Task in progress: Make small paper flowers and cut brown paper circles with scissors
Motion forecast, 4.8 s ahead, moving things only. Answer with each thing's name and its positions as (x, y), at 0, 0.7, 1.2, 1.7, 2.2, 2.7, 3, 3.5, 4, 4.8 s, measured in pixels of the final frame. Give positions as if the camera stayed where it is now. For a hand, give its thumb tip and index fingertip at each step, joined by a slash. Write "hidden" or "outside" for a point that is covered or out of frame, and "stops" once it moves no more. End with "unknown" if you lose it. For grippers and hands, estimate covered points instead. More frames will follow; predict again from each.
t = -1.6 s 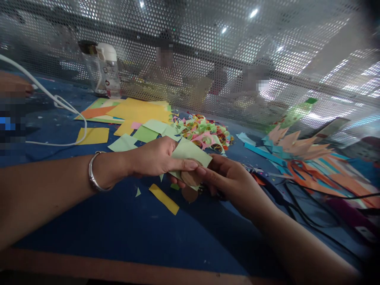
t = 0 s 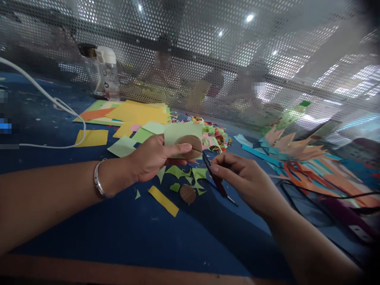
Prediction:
light green paper with brown circle template: (185, 141) (194, 145) (191, 145) (194, 149) stops
small dark scissors: (214, 175) (222, 179) (222, 167) (220, 161) (219, 160) (219, 159) (218, 160) (218, 161) (217, 162) (216, 164)
left hand: (198, 146)/(197, 145) (205, 154)/(207, 144) (205, 153)/(203, 148) (211, 159)/(207, 151) (208, 159)/(205, 154) (208, 158)/(205, 155) (204, 160)/(201, 160) (201, 156)/(195, 157) (204, 162)/(193, 164) (202, 162)/(195, 162)
right hand: (209, 165)/(213, 175) (212, 154)/(211, 172) (219, 153)/(226, 173) (218, 154)/(225, 171) (218, 156)/(222, 170) (218, 155)/(220, 171) (217, 157)/(220, 173) (216, 159)/(216, 172) (215, 158)/(217, 175) (213, 160)/(218, 175)

